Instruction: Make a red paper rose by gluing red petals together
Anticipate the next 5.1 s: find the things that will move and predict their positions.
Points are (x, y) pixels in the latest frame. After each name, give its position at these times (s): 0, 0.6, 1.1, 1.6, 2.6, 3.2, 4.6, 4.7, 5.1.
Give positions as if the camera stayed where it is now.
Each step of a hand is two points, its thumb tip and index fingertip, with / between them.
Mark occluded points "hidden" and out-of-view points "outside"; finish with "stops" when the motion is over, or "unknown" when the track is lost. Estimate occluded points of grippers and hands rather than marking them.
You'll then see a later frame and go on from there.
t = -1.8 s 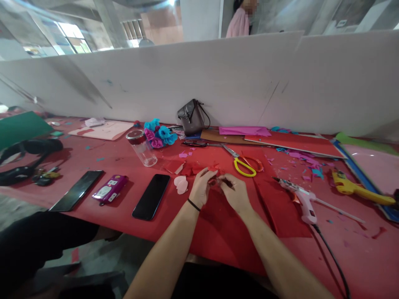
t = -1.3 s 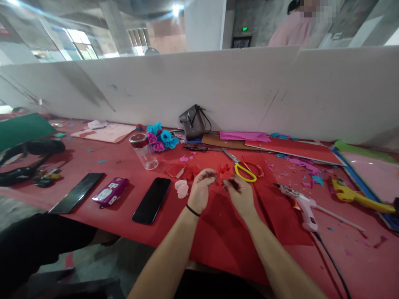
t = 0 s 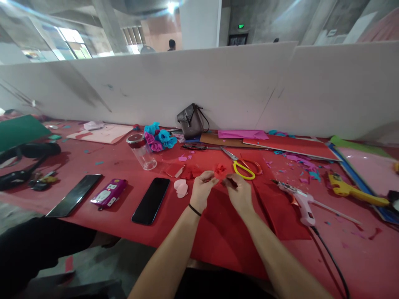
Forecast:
red paper rose: (220, 171) (216, 168) (219, 168) (223, 171) (191, 160) (183, 160) (200, 162) (206, 163) (213, 168)
red paper petal: hidden hidden hidden hidden hidden (197, 174) (218, 178) (218, 178) (224, 186)
left hand: (221, 179)/(219, 176) (220, 176)/(217, 176) (222, 177)/(219, 177) (227, 180)/(224, 180) (195, 166)/(191, 167) (187, 166)/(185, 168) (203, 168)/(198, 169) (209, 171)/(203, 172) (216, 177)/(210, 177)
right hand: (224, 179)/(222, 179) (226, 178)/(222, 174) (224, 177)/(222, 174) (226, 176)/(225, 176) (233, 177)/(229, 175) (199, 176)/(198, 176) (219, 170)/(217, 172) (220, 173)/(219, 174) (226, 184)/(228, 187)

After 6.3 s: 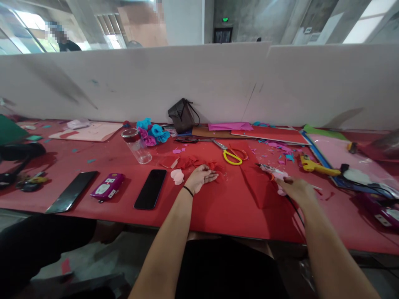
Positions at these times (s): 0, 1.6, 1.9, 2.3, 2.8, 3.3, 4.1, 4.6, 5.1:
red paper rose: (211, 165) hidden (213, 165) (212, 164) (198, 156) (197, 155) (208, 158) (211, 160) (213, 160)
pink hot glue gun: (279, 176) (240, 175) (242, 175) (277, 165) (278, 173) stops
red paper petal: (219, 177) hidden (219, 174) (218, 173) (205, 165) (214, 166) (219, 162) stops
right hand: (277, 180)/(282, 184) (233, 181)/(245, 197) (234, 180)/(246, 197) (270, 163)/(271, 174) (221, 170)/(218, 172) (218, 164)/(216, 165) (221, 159)/(221, 159) stops

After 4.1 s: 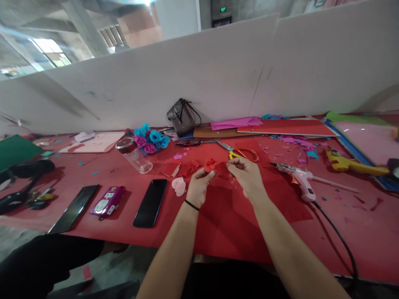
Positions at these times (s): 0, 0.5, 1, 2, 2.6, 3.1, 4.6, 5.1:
right hand: (226, 165)/(227, 165) (225, 165)/(227, 165) (224, 164)/(225, 165) (228, 163)/(228, 162) (214, 171)/(215, 169) (215, 171)/(214, 170) (216, 172)/(217, 173) (216, 172)/(220, 175)

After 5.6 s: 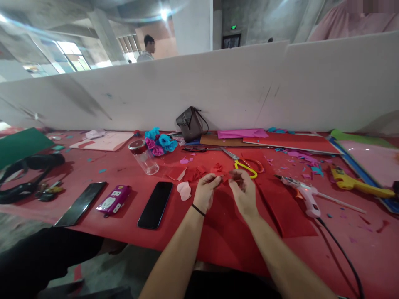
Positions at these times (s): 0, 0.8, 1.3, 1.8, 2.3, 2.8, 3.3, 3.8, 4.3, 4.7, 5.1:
red paper rose: (218, 170) (220, 170) (221, 175) (221, 177) (225, 180) (226, 180) (229, 183) (225, 179) (222, 178) (224, 180) (220, 176)
left hand: (222, 179)/(217, 178) (221, 176)/(217, 178) (224, 178)/(221, 178) (223, 180)/(222, 178) (228, 183)/(228, 177) (227, 184)/(228, 177) (231, 188)/(232, 182) (225, 183)/(224, 177) (225, 180)/(221, 177) (227, 182)/(223, 178) (221, 179)/(217, 171)
right hand: (228, 180)/(229, 175) (224, 176)/(224, 175) (225, 178)/(223, 178) (226, 181)/(224, 178) (231, 176)/(233, 179) (232, 175)/(234, 182) (233, 175)/(236, 179) (230, 177)/(234, 181) (231, 175)/(231, 180) (230, 176)/(233, 181) (220, 184)/(219, 177)

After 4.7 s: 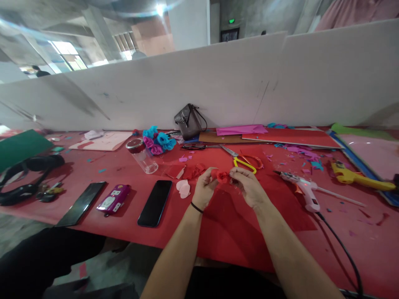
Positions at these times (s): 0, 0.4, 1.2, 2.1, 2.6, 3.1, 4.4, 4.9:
red paper rose: (222, 177) (218, 173) (217, 171) (222, 175) (224, 174) (220, 171) (189, 172) (188, 172)
left hand: (225, 179)/(221, 175) (220, 176)/(215, 168) (221, 175)/(220, 172) (205, 170)/(214, 166) (206, 167)/(211, 164) (222, 177)/(220, 176) (200, 169)/(197, 168) (195, 168)/(195, 168)
right hand: (228, 173)/(231, 178) (218, 181)/(217, 174) (216, 179)/(214, 180) (227, 177)/(224, 179) (227, 176)/(224, 175) (222, 178)/(220, 179) (301, 194)/(307, 193) unknown

